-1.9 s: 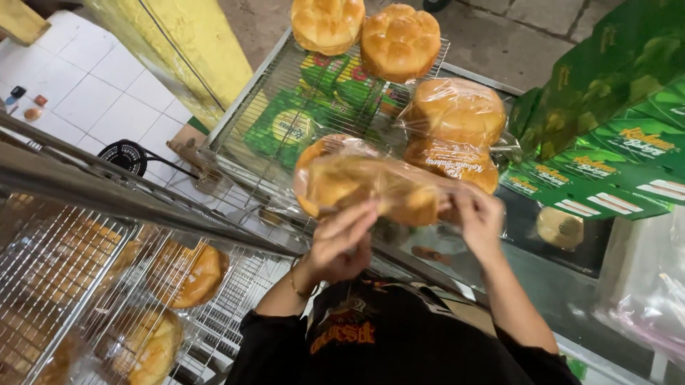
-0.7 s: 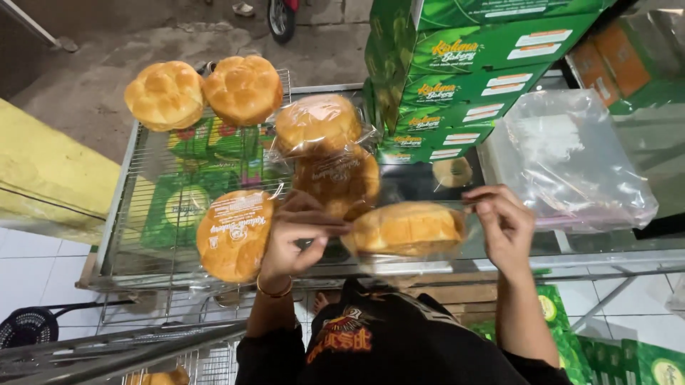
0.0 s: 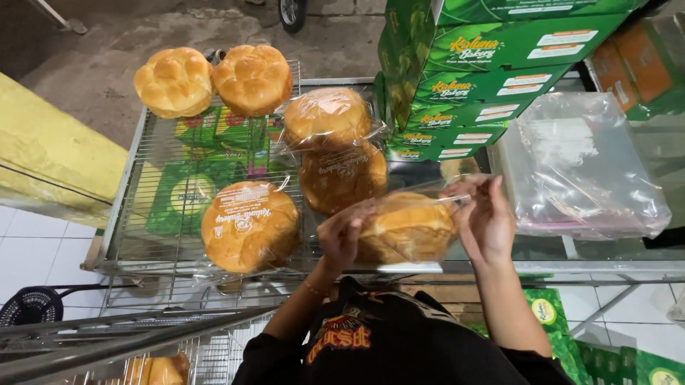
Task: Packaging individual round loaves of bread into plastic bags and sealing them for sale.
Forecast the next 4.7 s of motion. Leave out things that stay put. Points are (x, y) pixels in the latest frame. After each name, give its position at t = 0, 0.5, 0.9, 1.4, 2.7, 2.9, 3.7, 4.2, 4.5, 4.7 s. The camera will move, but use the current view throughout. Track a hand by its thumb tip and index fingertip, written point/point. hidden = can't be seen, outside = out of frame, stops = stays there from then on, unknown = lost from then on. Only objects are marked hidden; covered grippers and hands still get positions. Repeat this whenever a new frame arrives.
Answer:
round loaf in clear printed bag: (405, 228) (386, 232) (395, 226) (393, 231) (414, 261) (417, 261) (423, 249) (408, 214) (408, 220) (394, 206)
left hand: (354, 220)/(363, 219) (363, 220)/(335, 192) (352, 219)/(364, 204) (343, 228)/(354, 210) (398, 227)/(409, 204) (398, 227)/(413, 200) (376, 220)/(386, 197) (343, 201)/(340, 178) (339, 201)/(335, 178) (325, 202)/(318, 185)
right hand: (499, 181)/(471, 182) (443, 208)/(421, 198) (442, 212)/(429, 199) (453, 225)/(444, 227) (423, 216)/(421, 201) (425, 214)/(424, 197) (617, 124)/(611, 122) outside/(684, 212) (663, 192)/(662, 188) (629, 185)/(636, 191)

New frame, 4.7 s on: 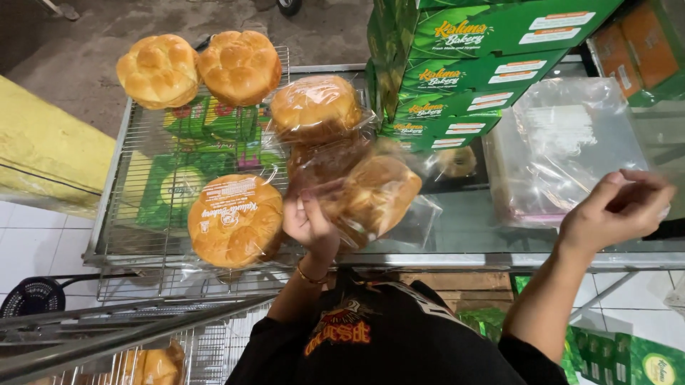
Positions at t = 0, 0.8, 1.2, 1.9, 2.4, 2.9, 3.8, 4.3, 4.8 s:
round loaf in clear printed bag: (377, 198) (430, 203) (430, 233) (371, 220) (364, 229) (364, 245) (365, 264) (368, 269) (354, 255)
left hand: (306, 194)/(299, 177) (474, 290)/(510, 259) (353, 182)/(344, 153) (292, 204)/(306, 199) (281, 203)/(285, 200) (286, 240)/(291, 237) (303, 270)/(295, 249) (308, 280)/(314, 261) (292, 245)/(308, 231)
right hand: (618, 177)/(624, 182) (445, 253)/(476, 211) (497, 233)/(479, 217) (460, 201)/(448, 192) (468, 192)/(460, 189) (457, 232)/(455, 230) (452, 286)/(446, 280) (446, 297)/(435, 288) (384, 276)/(349, 228)

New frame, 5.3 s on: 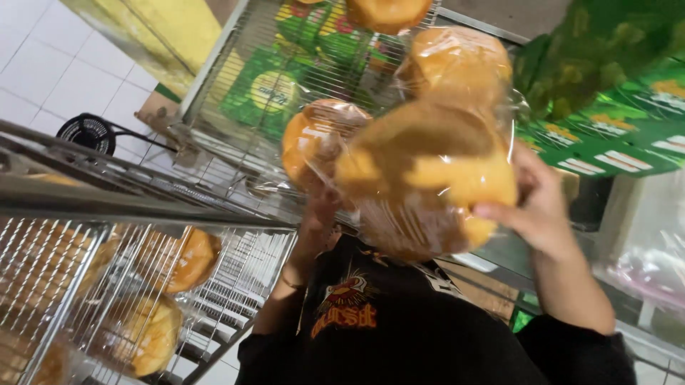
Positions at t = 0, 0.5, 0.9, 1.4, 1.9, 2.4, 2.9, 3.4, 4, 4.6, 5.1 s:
round loaf in clear printed bag: (426, 176) (226, 104) (237, 98) (240, 92) stops
clear printed plastic bag: hidden hidden hidden hidden hidden hidden hidden outside (638, 271) (605, 275) (498, 226)
left hand: (315, 215)/(324, 168) (196, 130)/(207, 112) (226, 104)/(156, 136) (325, 123)/(288, 96) (505, 154)/(505, 123) (676, 251)/(682, 232) (597, 287)/(628, 267) (614, 292)/(621, 267) (559, 260)/(557, 254) (564, 275)/(561, 274) (439, 241)/(439, 236)
right hand: (469, 211)/(482, 144) (366, 161)/(366, 106) (424, 196)/(421, 179) (651, 288)/(670, 274) (652, 251)/(661, 245) outside (650, 274)/(664, 251) outside/(677, 276) (625, 321)/(633, 298) (662, 280)/outside (664, 217)/(676, 203)

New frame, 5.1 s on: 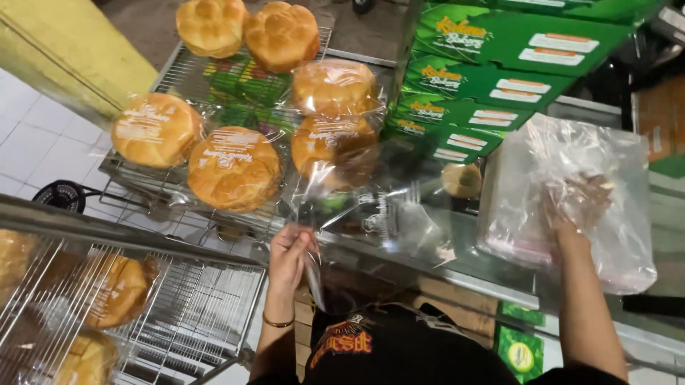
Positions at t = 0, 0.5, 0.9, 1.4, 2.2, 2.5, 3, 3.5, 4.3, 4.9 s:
round golden loaf: (281, 36) (281, 36) (281, 36) (281, 36) (281, 36) (281, 36) (291, 41) (247, 36) (328, 120) (329, 221)
clear printed plastic bag: (364, 214) (349, 206) (346, 207) (247, 143) (152, 129) (164, 109) (194, 119) (186, 120) (199, 125) (226, 122)
left hand: (309, 235)/(313, 231) (331, 235)/(331, 232) (372, 263)/(379, 242) (233, 186)/(186, 189) (154, 160)/(141, 133) (135, 135)/(127, 112) (173, 146)/(163, 125) (177, 149)/(159, 123) (166, 156)/(147, 130) (238, 151)/(207, 118)
right hand: (543, 190)/(554, 176) (490, 266)/(493, 247) (375, 240)/(364, 225) (268, 183)/(243, 177) (148, 107)/(123, 97) (142, 68)/(129, 73) (290, 27)/(329, 30) (246, 18)/(261, 25) (317, 79)/(306, 60) (391, 135)/(375, 116)

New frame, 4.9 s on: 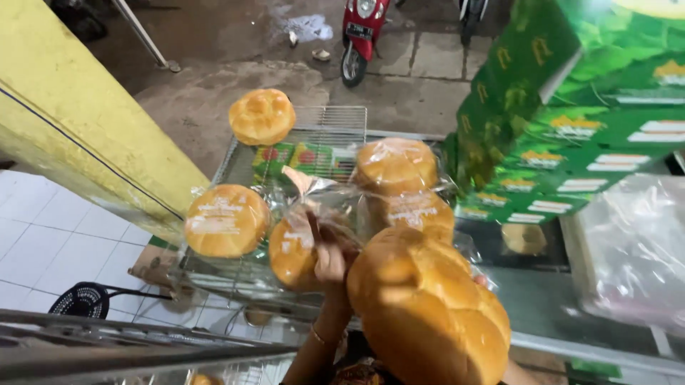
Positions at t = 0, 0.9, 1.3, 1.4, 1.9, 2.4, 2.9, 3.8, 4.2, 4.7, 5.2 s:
round golden loaf: (430, 310) (454, 322) (446, 306) (446, 304) (425, 290) (380, 250) (326, 217) (293, 157) (298, 174) (316, 176) (314, 170)
clear printed plastic bag: (340, 219) (384, 287) (391, 297) (388, 295) (395, 294) (369, 253) (319, 216) (294, 154) (304, 165) (319, 166) (319, 158)
left hand: (350, 246)/(324, 217) (402, 313)/(414, 283) (419, 348)/(428, 308) (425, 360)/(439, 319) (447, 353)/(458, 324) (393, 295)/(394, 273) (318, 252)/(294, 197) (240, 162)/(225, 109) (256, 152)/(252, 126) (264, 166)/(235, 120) (279, 154)/(289, 136)
right hand: (506, 225)/(476, 205) (499, 307)/(472, 292) (490, 310)/(467, 297) (489, 309)/(467, 294) (469, 281)/(442, 275) (453, 268)/(406, 263) (391, 225)/(388, 205) (374, 116)/(361, 124) (367, 122)/(367, 132) (373, 126)/(371, 135) (374, 129)/(373, 130)

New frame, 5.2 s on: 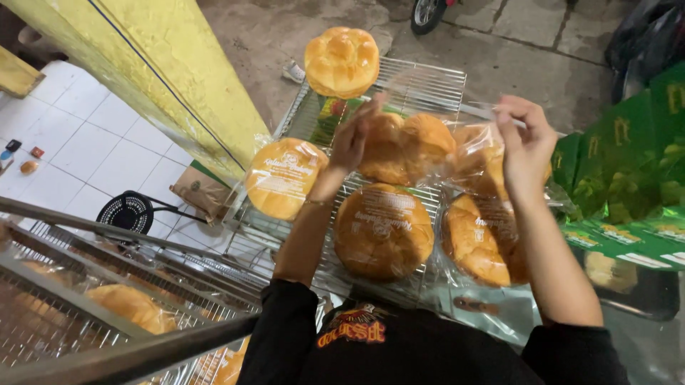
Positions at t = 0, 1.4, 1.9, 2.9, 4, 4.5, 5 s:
round golden loaf: (405, 147) (409, 172) (404, 174) (408, 173) (409, 172) (410, 170) (415, 162)
clear printed plastic bag: (415, 134) (425, 170) (420, 172) (425, 172) (423, 171) (433, 170) (430, 162)
left hand: (366, 119)/(380, 99) (427, 175)/(444, 157) (425, 186)/(444, 158) (428, 186)/(449, 162) (435, 190)/(453, 165) (413, 168)/(439, 143) (403, 149)/(420, 136)
right hand: (503, 113)/(499, 113) (491, 171)/(497, 169) (455, 172)/(458, 162) (452, 179)/(470, 165) (470, 157)/(480, 158) (633, 175)/(636, 176) (585, 290)/(591, 282)

